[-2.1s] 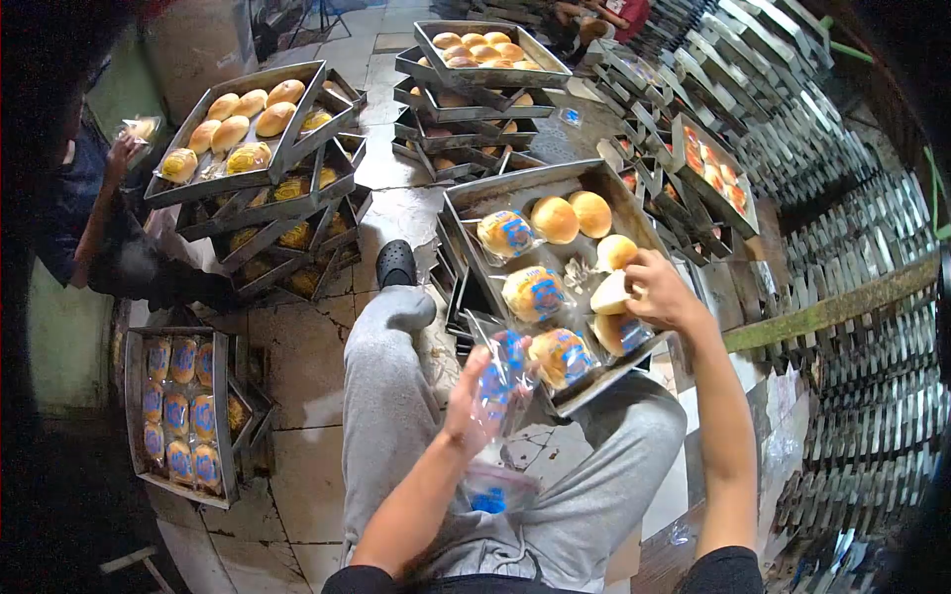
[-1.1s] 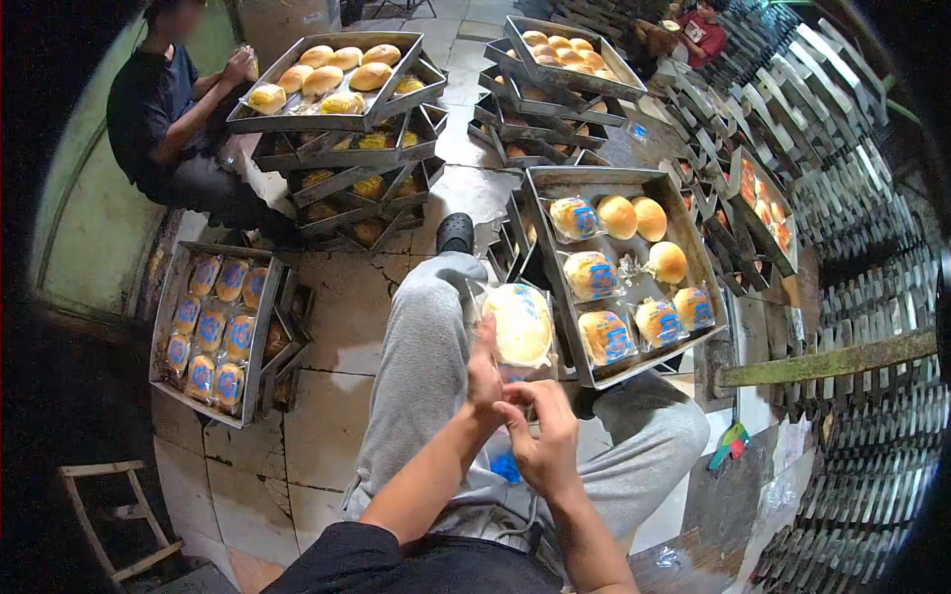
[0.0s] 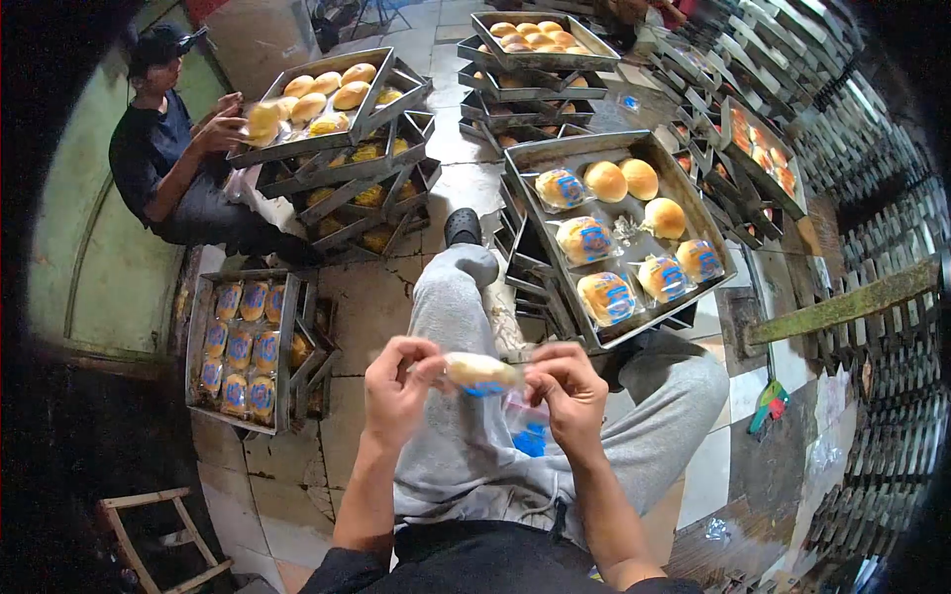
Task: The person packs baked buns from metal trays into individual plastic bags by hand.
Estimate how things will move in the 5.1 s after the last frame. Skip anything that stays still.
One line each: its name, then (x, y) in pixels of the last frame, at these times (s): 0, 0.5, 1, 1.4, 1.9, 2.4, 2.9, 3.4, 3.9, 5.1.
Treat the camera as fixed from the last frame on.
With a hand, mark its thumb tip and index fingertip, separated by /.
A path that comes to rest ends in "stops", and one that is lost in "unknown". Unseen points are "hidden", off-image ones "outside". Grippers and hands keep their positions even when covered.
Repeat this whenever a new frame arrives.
round golden bun: (480, 373) (468, 339) (454, 362) (453, 368) (629, 223) stops
round golden bun: (664, 218) (664, 218) (664, 218) (664, 218) (664, 218) (664, 218) (664, 218) (664, 218) (661, 216) (511, 320)
clear plastic bag with blue print: (481, 377) (469, 340) (454, 365) (458, 371) (630, 224) stops
clear plastic bag with blue print: hidden hidden hidden hidden hidden hidden (540, 389) (480, 277) (473, 265) (491, 294)
left hand: (435, 360)/(432, 364) (422, 333)/(412, 341) (406, 352)/(398, 367) (422, 379)/(422, 331) (514, 321)/(515, 307) (529, 409)/(527, 395) (528, 384)/(549, 366) (454, 262)/(478, 258) (453, 252)/(471, 247) (463, 290)/(501, 283)
right hand: (529, 372)/(530, 372) (512, 334)/(510, 344) (496, 351)/(495, 367) (518, 389)/(510, 351) (600, 302)/(617, 289) (530, 443)/(528, 439) (544, 424)/(553, 377) (513, 353)/(514, 321) (634, 208)/(651, 193) (515, 379)/(509, 343)

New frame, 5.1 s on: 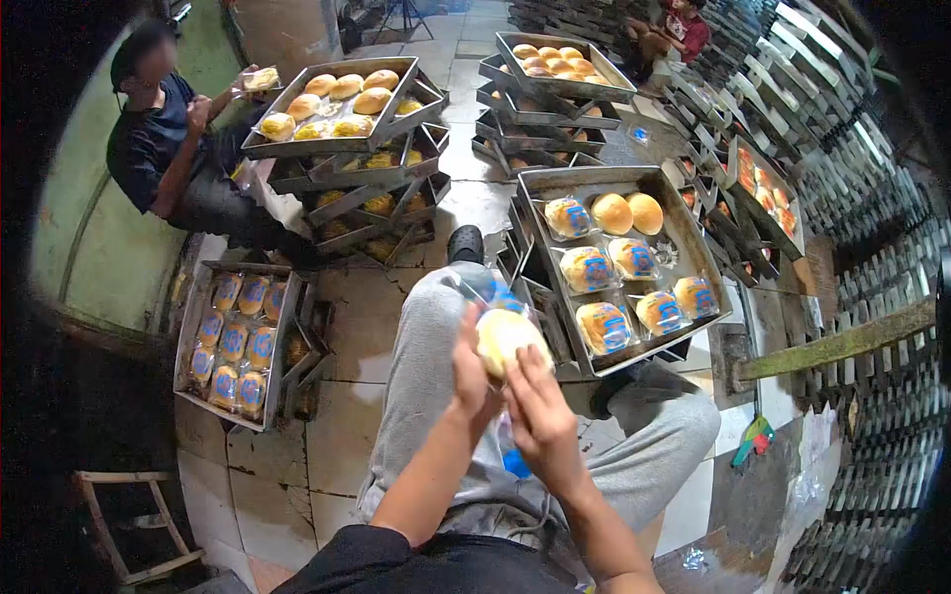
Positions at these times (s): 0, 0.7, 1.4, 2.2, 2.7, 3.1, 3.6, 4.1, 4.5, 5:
round golden bun: (513, 342) (476, 347) (468, 363) (465, 370) (472, 365) (479, 388) (469, 365) (444, 391) (516, 324) (675, 260)
clear plastic bag with blue print: (498, 315) (477, 361) (470, 365) (460, 372) (467, 365) (481, 390) (470, 369) (446, 393) (516, 324) (677, 260)
left hand: (470, 308)/(507, 305) (431, 340)/(476, 333) (436, 351)/(427, 349) (462, 360)/(468, 351) (448, 367)/(442, 354) (457, 352)/(444, 352) (420, 330)/(411, 341) (411, 397)/(407, 402) (477, 337)/(469, 302) (551, 304)/(551, 289)
right hand: (515, 399)/(512, 364) (508, 396)/(506, 372) (521, 345)/(521, 351) (522, 382)/(521, 381) (535, 374)/(532, 374) (542, 361)/(542, 361) (519, 337)/(517, 344) (478, 391)/(471, 403) (577, 359)/(579, 336) (654, 276)/(685, 261)

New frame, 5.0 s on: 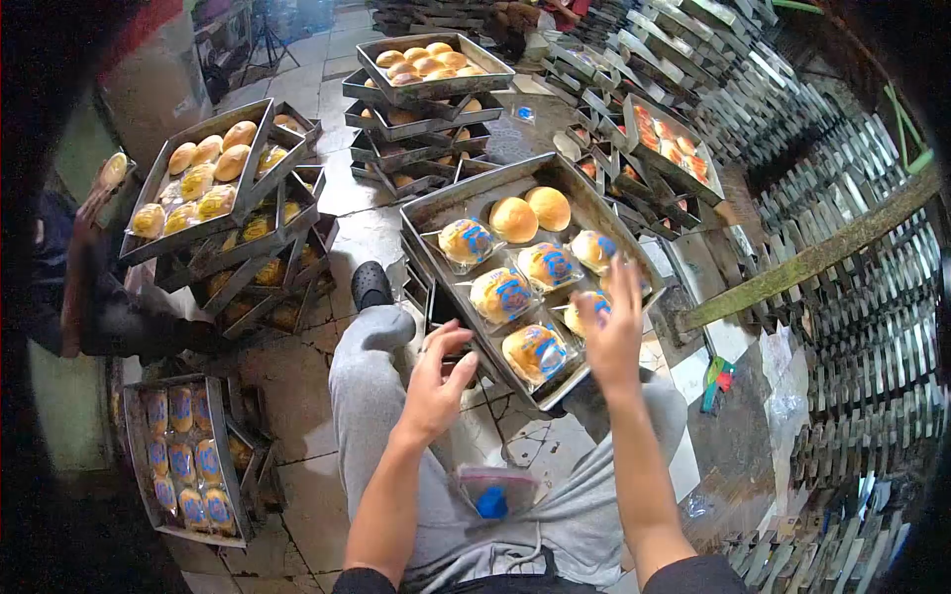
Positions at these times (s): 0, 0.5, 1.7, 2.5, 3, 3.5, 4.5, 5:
round golden bun: (513, 220) (513, 220) (513, 220) (598, 243) (447, 434) (478, 387) (409, 443) (375, 445)
clear plastic bag with blue print: hidden hidden (389, 356) (414, 359) (411, 363) (476, 387) (416, 437) (378, 444)
left hand: (472, 359)/(467, 339) (478, 429)/(476, 417) (372, 344)/(381, 328) (372, 343)/(396, 325) (378, 390)/(413, 366) (447, 397)/(467, 373) (355, 467)/(356, 469) (337, 478)/(331, 488)
right hand: (580, 297)/(611, 269) (492, 499)/(491, 489) (491, 394)/(481, 379) (608, 250)/(610, 241) (471, 500)/(474, 465) (474, 497)/(472, 497) (460, 435)/(464, 436) (416, 429)/(415, 444)

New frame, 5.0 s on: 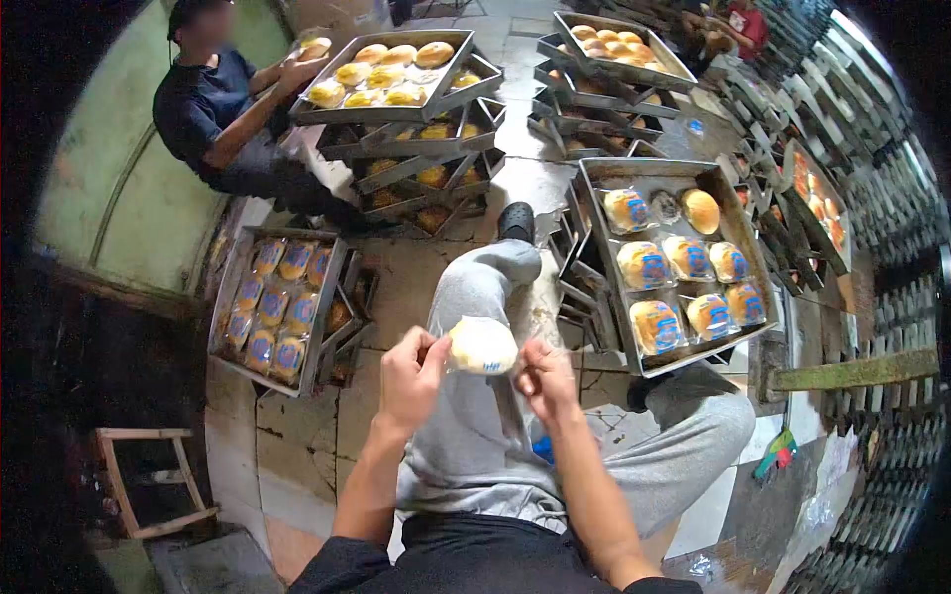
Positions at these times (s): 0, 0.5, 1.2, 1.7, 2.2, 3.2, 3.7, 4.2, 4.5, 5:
round golden bun: (481, 346) (544, 304) (671, 212) stops
round golden bun: (700, 211) (700, 211) (700, 211) (700, 211) (700, 211) (703, 218) (710, 336) (592, 312) (596, 316) (493, 266)
clear plastic bag with blue print: (481, 349) (544, 307) (673, 213) stops
clear plastic bag with blue print: hidden hidden hidden (569, 424) (565, 357) (502, 245) (521, 261) (583, 304) (589, 321) (488, 281)
left hand: (446, 345)/(435, 353) (537, 302)/(526, 266) (576, 334)/(577, 326) (572, 439)/(576, 423) (571, 379)/(596, 363) (492, 192)/(523, 187) (504, 229)/(545, 232) (544, 316)/(594, 310) (556, 300)/(604, 299) (448, 262)/(509, 253)
right hand: (532, 340)/(524, 353) (573, 336)/(589, 282) (550, 436)/(552, 421) (604, 430)/(608, 422) (560, 438)/(587, 381) (706, 191)/(715, 202) (733, 362)/(717, 319) (585, 383)/(595, 348) (554, 419)/(555, 411) (546, 530)/(542, 526)

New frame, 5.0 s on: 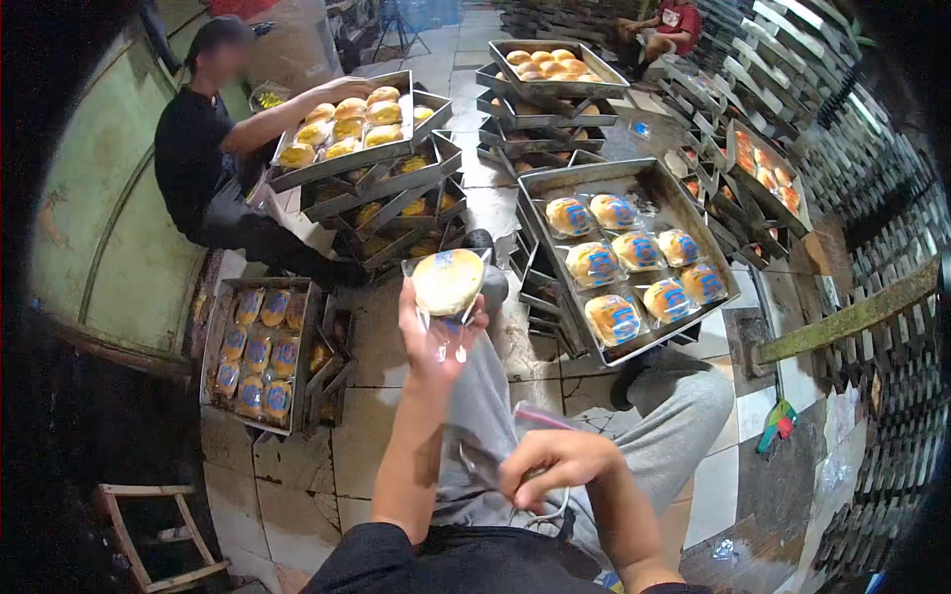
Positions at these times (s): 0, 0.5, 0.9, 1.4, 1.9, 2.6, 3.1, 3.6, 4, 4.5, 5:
round golden bun: (636, 249) (636, 249) (636, 249) (636, 249) (636, 249) (636, 249) (818, 367) (727, 422) (706, 385) (703, 378) (703, 378)
round golden bun: (678, 247) (678, 247) (678, 247) (678, 247) (678, 247) (678, 247) (844, 363) (743, 435) (729, 389) (724, 381) (724, 381)
round golden bun: (614, 211) (614, 211) (614, 211) (614, 211) (614, 211) (614, 211) (815, 316) (729, 392) (704, 359) stops
round golden bun: (447, 282) (472, 361) (485, 374) (447, 370) (504, 312) (654, 189) (841, 293) (748, 396) (729, 354) (723, 347) (723, 347)
clear plastic bag with blue print: (637, 251) (637, 251) (637, 251) (637, 251) (637, 251) (637, 251) (818, 368) (728, 423) (707, 386) (703, 378) (703, 378)
clear plastic bag with blue print: (679, 248) (679, 248) (679, 248) (679, 248) (679, 248) (679, 248) (845, 364) (743, 435) (729, 390) (724, 381) (724, 381)
clear plastic bag with blue print: (615, 212) (615, 212) (615, 212) (615, 212) (615, 212) (615, 212) (816, 317) (729, 393) (705, 360) (703, 352) (703, 352)
clear plastic bag with blue print: (447, 298) (474, 366) (489, 380) (449, 370) (505, 312) (655, 190) (841, 294) (748, 397) (730, 355) (723, 347) (723, 347)
square metal baking tray: (627, 258) (627, 258) (627, 258) (627, 258) (627, 258) (630, 256) (792, 364) (713, 423) (698, 383) (716, 367) (716, 367)
left hand: (404, 281)/(456, 266) (447, 347)/(442, 335) (441, 353)/(431, 352) (415, 375)/(410, 384) (483, 292)/(469, 270) (467, 327)/(468, 317) (472, 335)/(472, 328) (478, 326)/(483, 314) (481, 318)/(474, 294) (534, 400)/(541, 392) (531, 441)/(529, 425)
right hand: (523, 507)/(521, 506) (500, 336)/(498, 330) (529, 340)/(530, 344) (480, 360)/(472, 372) (523, 310)/(524, 283) (630, 357)/(625, 342) (763, 487)/(762, 468) (685, 473)/(685, 466) (672, 432)/(670, 427) (731, 423)/(731, 416) (554, 448)/(552, 437)

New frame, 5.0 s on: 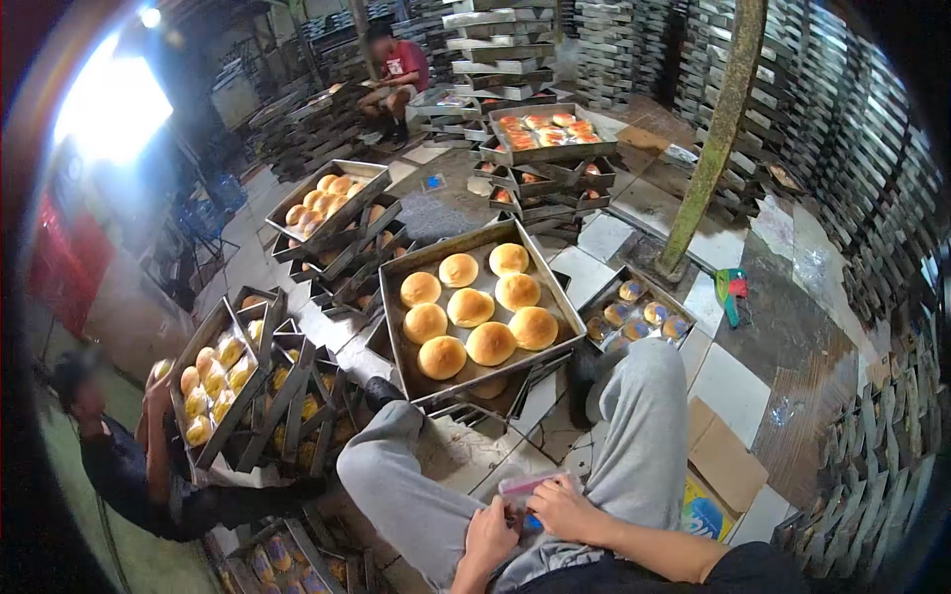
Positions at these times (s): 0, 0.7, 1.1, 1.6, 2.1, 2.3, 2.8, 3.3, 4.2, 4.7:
round golden bun: (490, 343) (490, 343) (490, 343) (486, 347) (523, 328) (535, 416) (441, 400) (405, 424) (441, 484) (418, 477)
clear plastic bag with blue print: hidden (495, 436) (455, 392) (365, 420) (409, 415) (414, 407) (431, 397) (404, 432) (440, 488) (410, 482)
left hand: (519, 521)/(508, 512) (496, 471)/(508, 442) (452, 404)/(457, 385) (345, 429)/(363, 402) (380, 419)/(404, 393) (389, 415)/(411, 393) (412, 422)/(445, 392) (373, 439)/(402, 411) (396, 487)/(395, 490) (369, 483)/(366, 489)
right hand: (538, 515)/(530, 508) (523, 505)/(508, 451) (466, 476)/(449, 406) (463, 334)/(466, 328) (529, 326)/(529, 318) (548, 426)/(530, 397) (457, 451)/(439, 431) (476, 463)/(474, 469) (461, 438)/(460, 441) (435, 432)/(439, 434)

